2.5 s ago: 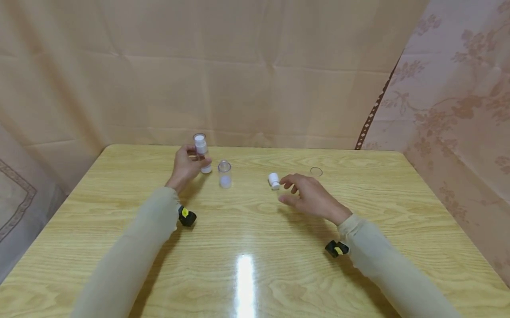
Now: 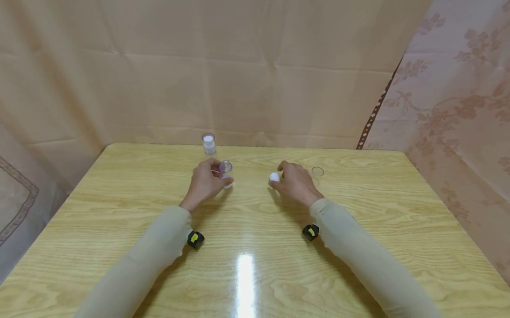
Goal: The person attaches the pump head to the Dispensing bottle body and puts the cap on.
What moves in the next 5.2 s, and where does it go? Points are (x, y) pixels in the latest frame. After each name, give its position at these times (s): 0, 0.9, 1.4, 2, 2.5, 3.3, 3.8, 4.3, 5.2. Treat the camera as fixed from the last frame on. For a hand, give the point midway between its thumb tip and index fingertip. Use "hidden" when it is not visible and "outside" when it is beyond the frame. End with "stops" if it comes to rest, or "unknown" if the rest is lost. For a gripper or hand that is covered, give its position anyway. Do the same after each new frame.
clear dispensing bottle body: (226, 174) (236, 173) (245, 179) (248, 181) (246, 183) (248, 186) stops
left hand: (229, 173) (241, 175) (251, 180) (253, 182) (250, 184) (251, 187) (252, 189) stops
right hand: (275, 176) (272, 179) (280, 177) (278, 180) (275, 179) (272, 182) (271, 186) stops

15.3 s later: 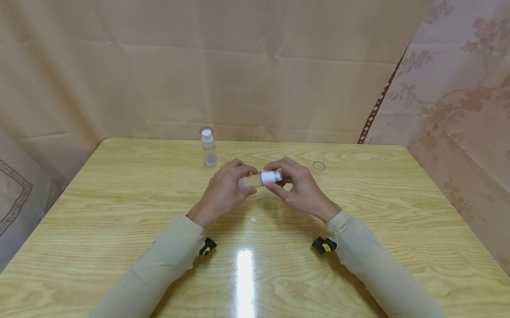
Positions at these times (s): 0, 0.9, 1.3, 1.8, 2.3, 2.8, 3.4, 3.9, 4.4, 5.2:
clear plastic cap: (318, 170) (318, 170) (318, 170) (318, 170) (318, 170) (318, 169) (317, 168) (317, 169) (317, 168) (302, 165)
right hand: (266, 179) (265, 179) (266, 179) (266, 178) (270, 176) (298, 167) (311, 166) (313, 170) (313, 167) (296, 164)

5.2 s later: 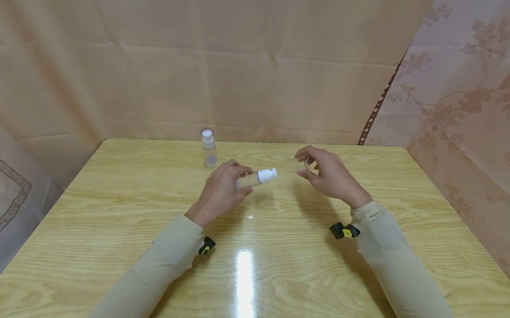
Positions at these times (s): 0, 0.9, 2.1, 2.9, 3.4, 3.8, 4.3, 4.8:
clear dispensing bottle body: (248, 180) (246, 181) (250, 182) (251, 183) (252, 184) (250, 183) (248, 167) (250, 162)
white pump head: (266, 175) (265, 176) (269, 178) (270, 179) (271, 180) (268, 177) (255, 156) (250, 144)
clear plastic cap: (303, 166) (287, 171) (278, 177) (274, 178) (274, 179) (272, 177) (257, 153) (251, 141)
left hand: (253, 183) (252, 183) (255, 185) (257, 184) (259, 185) (258, 184) (253, 169) (252, 155)
right hand: (297, 165) (290, 172) (280, 178) (275, 181) (274, 182) (278, 175) (286, 170) (286, 174)

